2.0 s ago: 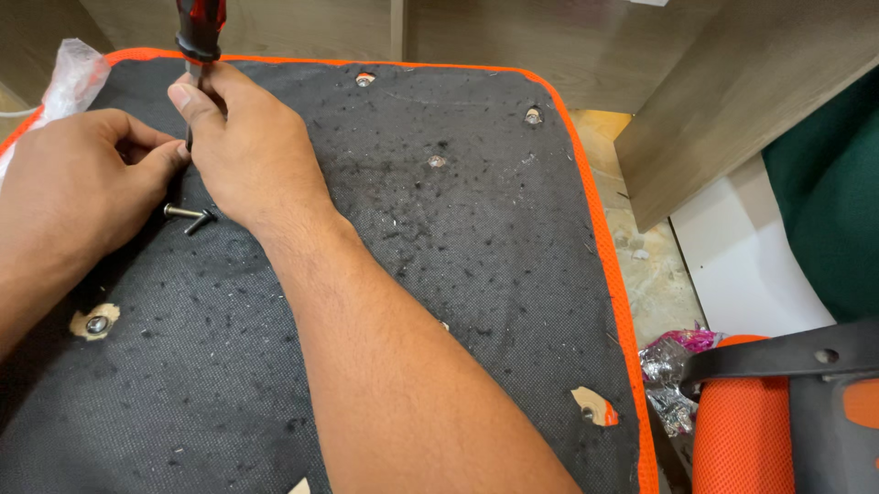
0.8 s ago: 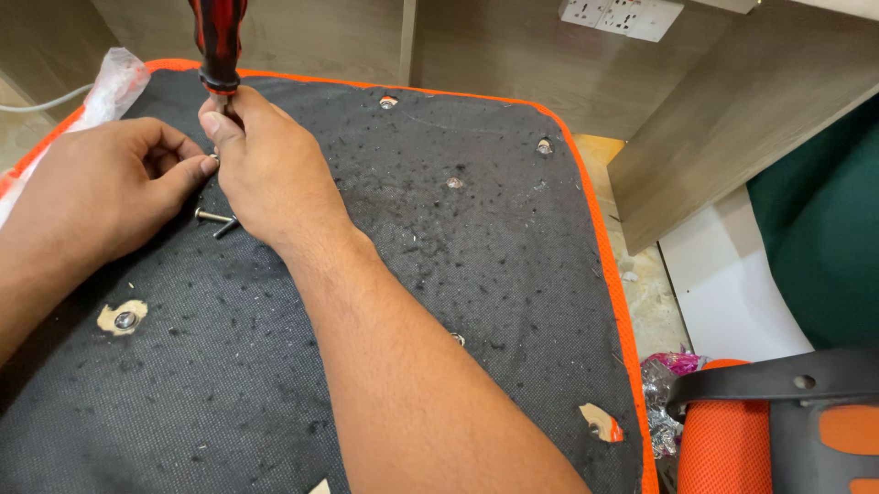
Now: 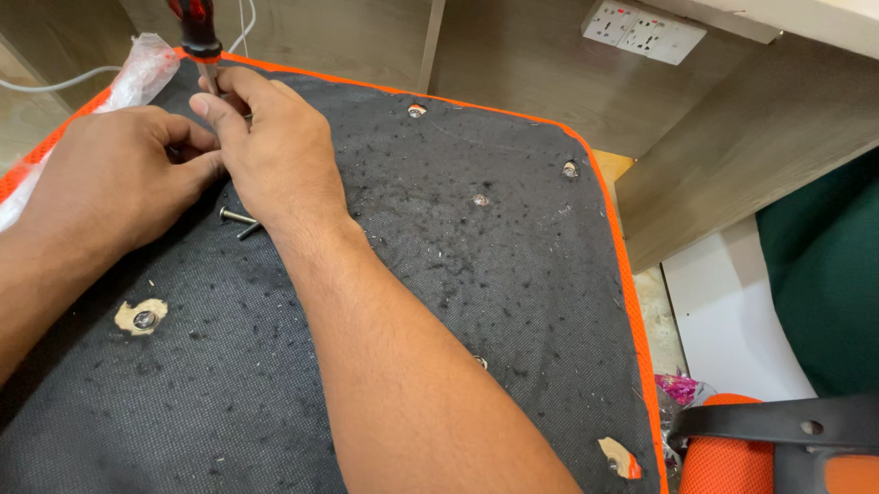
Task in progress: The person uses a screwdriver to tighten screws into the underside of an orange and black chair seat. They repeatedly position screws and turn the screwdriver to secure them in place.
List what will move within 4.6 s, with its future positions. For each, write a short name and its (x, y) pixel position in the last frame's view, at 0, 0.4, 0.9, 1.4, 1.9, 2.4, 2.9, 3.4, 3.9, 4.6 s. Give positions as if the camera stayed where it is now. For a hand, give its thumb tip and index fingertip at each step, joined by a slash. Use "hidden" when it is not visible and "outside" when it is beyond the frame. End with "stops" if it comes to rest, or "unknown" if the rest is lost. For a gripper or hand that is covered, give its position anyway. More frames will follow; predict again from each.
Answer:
red and black screwdriver: (202, 44) (192, 56) (208, 58) (198, 51) (217, 55) (225, 56) (230, 57) (226, 57) (234, 61) (225, 56)
left hand: (222, 159)/(204, 155) (224, 161)/(198, 160) (228, 131)/(237, 96) (230, 135)/(225, 124) (231, 132)/(238, 130) (236, 134)/(240, 129) (235, 138)/(240, 133) (238, 139)/(244, 134) (243, 143)/(247, 137) (251, 139)/(240, 136)
right hand: (201, 103)/(210, 91) (202, 107)/(213, 88) (229, 106)/(232, 82) (217, 101)/(232, 68) (226, 103)/(233, 85) (237, 108)/(233, 77) (238, 103)/(232, 79) (238, 105)/(230, 89) (238, 102)/(244, 89) (236, 105)/(234, 90)

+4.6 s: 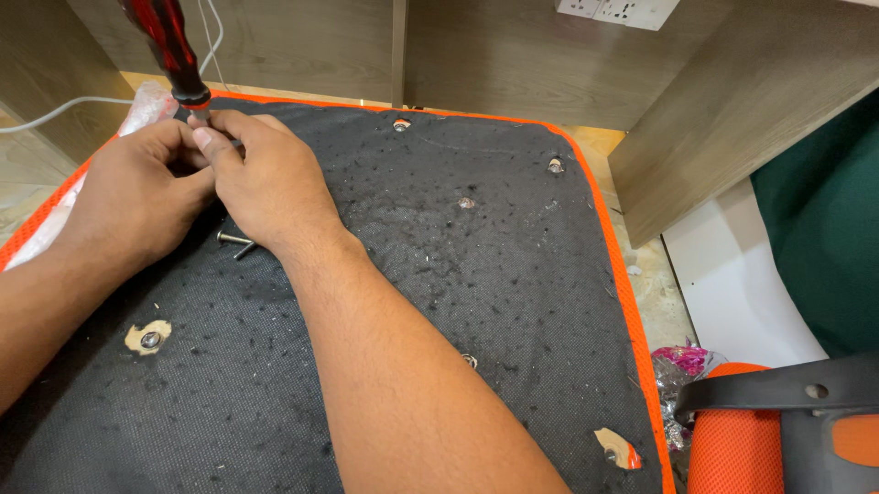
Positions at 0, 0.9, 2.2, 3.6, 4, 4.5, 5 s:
red and black screwdriver: (187, 84) (210, 86) (211, 92) (462, 130) (460, 133) (464, 135) (462, 127)
left hand: (223, 163)/(214, 161) (227, 167)/(212, 161) (236, 185)/(212, 165) (425, 232)/(404, 224) (428, 237)/(413, 220) (429, 231)/(419, 218) (427, 241)/(419, 228)
right hand: (203, 131)/(201, 116) (208, 134)/(205, 119) (213, 142)/(211, 138) (444, 198)/(446, 162) (442, 197)/(439, 168) (446, 195)/(440, 172) (441, 189)/(443, 181)

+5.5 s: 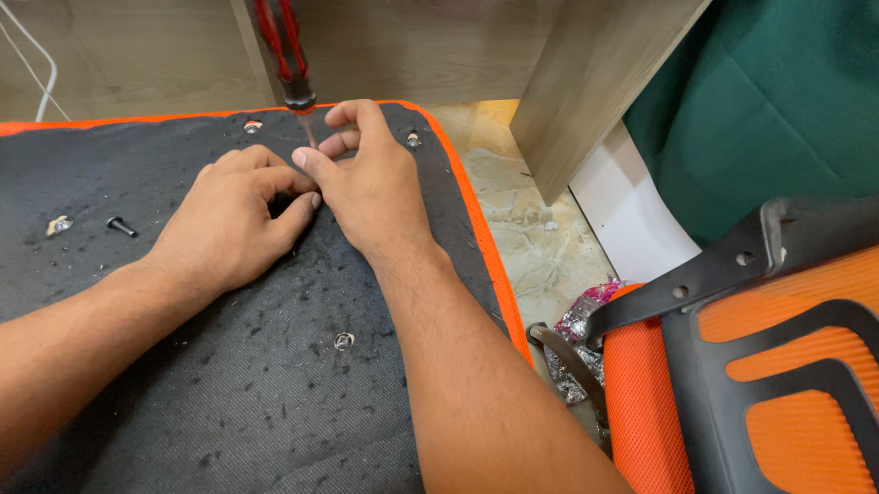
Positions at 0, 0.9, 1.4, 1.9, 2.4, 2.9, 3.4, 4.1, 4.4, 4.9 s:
red and black screwdriver: (297, 91) (274, 97) (287, 85) (239, 53) (256, 59) (231, 61) (215, 73) (221, 86) (229, 82) (232, 79)
left hand: (311, 203)/(305, 198) (303, 204)/(298, 189) (290, 203)/(297, 188) (228, 185)/(238, 167) (233, 186)/(245, 165) (241, 179)/(226, 173) (245, 184)/(236, 172) (245, 190)/(242, 183) (247, 190)/(238, 178) (253, 192)/(243, 177)
right hand: (305, 157)/(332, 130) (304, 155)/(308, 142) (301, 146)/(301, 135) (250, 119)/(237, 112) (246, 118)/(248, 110) (232, 125)/(236, 111) (234, 131)/(230, 112) (232, 141)/(242, 122) (240, 134)/(229, 121) (245, 136)/(244, 116)

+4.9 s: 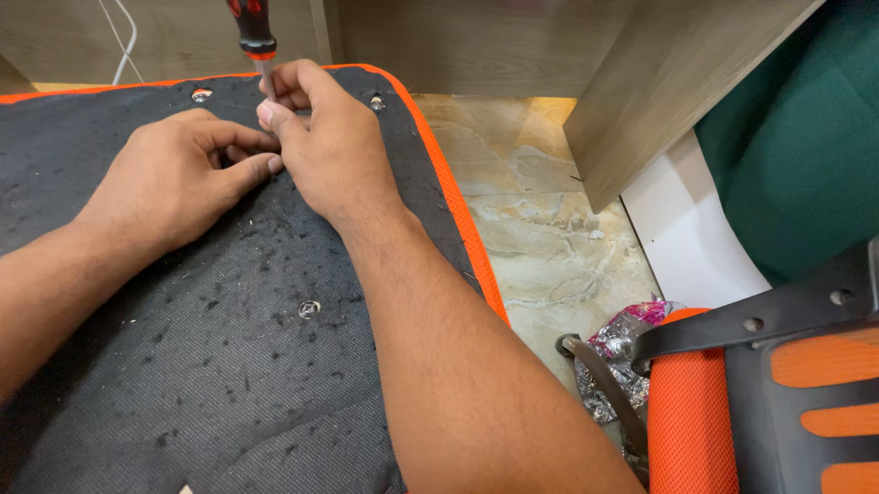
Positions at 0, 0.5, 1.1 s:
red and black screwdriver: (257, 43) (287, 37) (287, 38)
right hand: (266, 107)/(268, 86) (280, 96)/(285, 76) (279, 100)/(282, 84)

